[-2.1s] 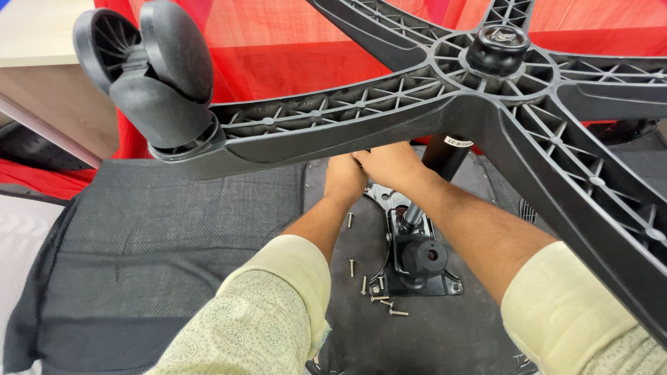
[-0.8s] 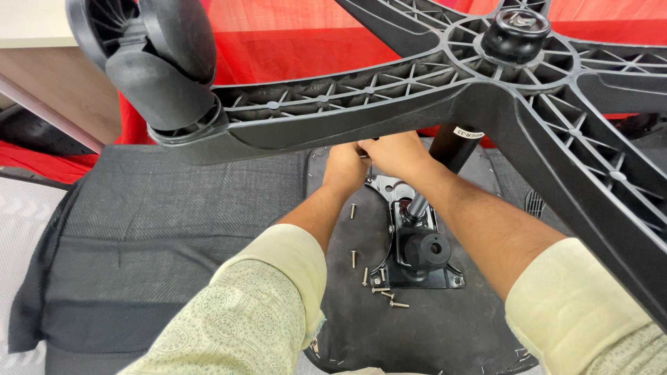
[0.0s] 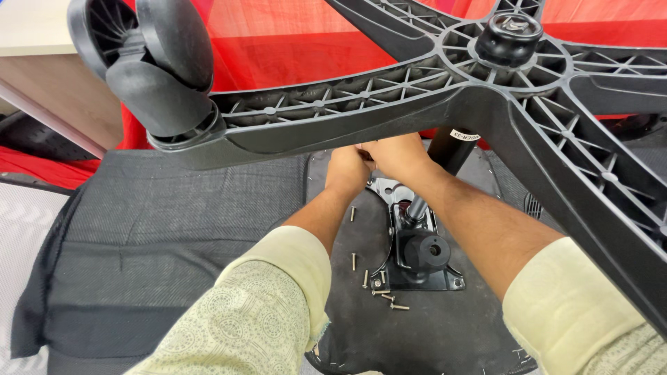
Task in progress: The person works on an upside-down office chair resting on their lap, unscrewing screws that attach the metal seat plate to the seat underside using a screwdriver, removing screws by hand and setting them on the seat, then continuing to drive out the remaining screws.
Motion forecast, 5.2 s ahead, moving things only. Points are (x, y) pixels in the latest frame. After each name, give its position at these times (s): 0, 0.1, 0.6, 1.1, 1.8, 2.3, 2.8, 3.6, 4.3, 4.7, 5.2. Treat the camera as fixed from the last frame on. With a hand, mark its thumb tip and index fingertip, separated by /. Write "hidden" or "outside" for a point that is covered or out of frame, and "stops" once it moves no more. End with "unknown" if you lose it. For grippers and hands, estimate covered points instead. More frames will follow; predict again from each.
right hand: (362, 141)/(365, 138) (369, 133)/(369, 131) (354, 138)/(360, 138) (357, 147)/(359, 137) (355, 136)/(360, 132) (363, 124)/(363, 124) (366, 131)/(367, 130) (358, 133)/(360, 135) (356, 130)/(361, 131) (363, 130)/(364, 130) (365, 126)/(367, 127)

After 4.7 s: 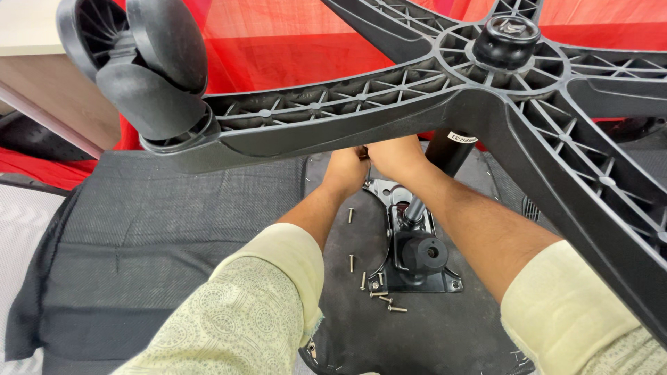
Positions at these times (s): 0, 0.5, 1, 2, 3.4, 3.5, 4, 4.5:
black-handled screwdriver: (366, 155) (371, 157) (374, 170) (366, 155) hidden hidden (370, 159) hidden
left hand: (374, 160)/(374, 150) (370, 167)/(369, 154) (364, 206)/(368, 189) (370, 217)/(365, 186) (375, 219)/(367, 186) stops
right hand: (366, 131)/(366, 132) (368, 128)/(370, 129) (369, 145)/(373, 147) (360, 164)/(369, 157) (377, 171)/(377, 168) (379, 173)/(376, 164) (367, 168)/(379, 169) (362, 156)/(366, 157)

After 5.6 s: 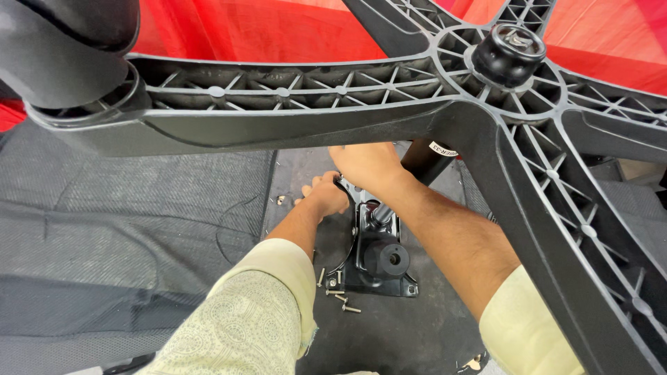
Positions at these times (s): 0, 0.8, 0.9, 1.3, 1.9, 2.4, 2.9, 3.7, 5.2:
black-handled screwdriver: hidden hidden hidden hidden hidden (348, 150) (344, 166) (344, 172) (337, 155)
left hand: (343, 212)/(337, 176) (343, 211)/(339, 175) (343, 212)/(340, 177) (343, 211)/(339, 176) (342, 209)/(337, 175) (340, 209)/(337, 177) (338, 211)/(338, 171) (339, 210)/(340, 178) (345, 165)/(356, 151)
right hand: (339, 144)/(345, 152) (339, 139)/(343, 149) (337, 137)/(341, 141) (339, 146)/(346, 154) (345, 144)/(346, 156) (348, 153)/(350, 162) (338, 139)/(344, 141) (349, 151)/(353, 151) (333, 130)/(336, 133)

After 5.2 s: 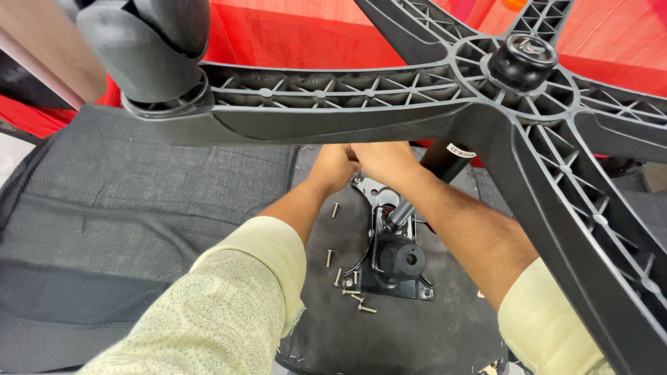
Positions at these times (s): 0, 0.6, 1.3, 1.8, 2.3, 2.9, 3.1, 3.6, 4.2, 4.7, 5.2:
black-handled screwdriver: (354, 157) (355, 159) (362, 160) hidden hidden (361, 171) stops
left hand: (362, 168)/(372, 154) (366, 168)/(374, 153) (349, 194)/(355, 176) (355, 205)/(355, 173) (357, 207)/(355, 177) (352, 202)/(354, 177) (353, 203)/(355, 178) (351, 206)/(354, 171) (350, 201)/(352, 175) (352, 209)/(355, 171) (354, 204)/(355, 176)
right hand: (353, 133)/(355, 136) (352, 137)/(356, 136) (364, 134)/(364, 139) (355, 137)/(358, 140) (365, 148)/(363, 149) (360, 143)/(363, 144) (362, 145)/(364, 145) (356, 139)/(360, 141) (358, 141)/(361, 143) (357, 142)/(361, 144) (359, 146)/(362, 148)

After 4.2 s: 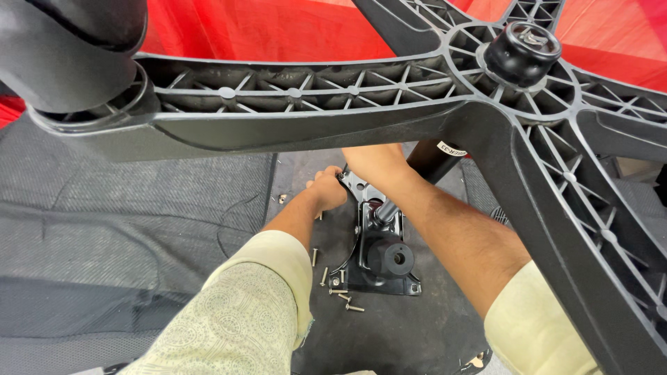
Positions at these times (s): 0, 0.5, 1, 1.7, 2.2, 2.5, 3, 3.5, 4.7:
right hand: (343, 136)/(347, 138) (343, 136)/(347, 138) (345, 141)/(349, 143) (346, 136)/(348, 139) (347, 138)/(350, 139) (354, 144)/(354, 144) (348, 141)/(350, 144) (351, 147)/(352, 145) (347, 141)/(352, 143)

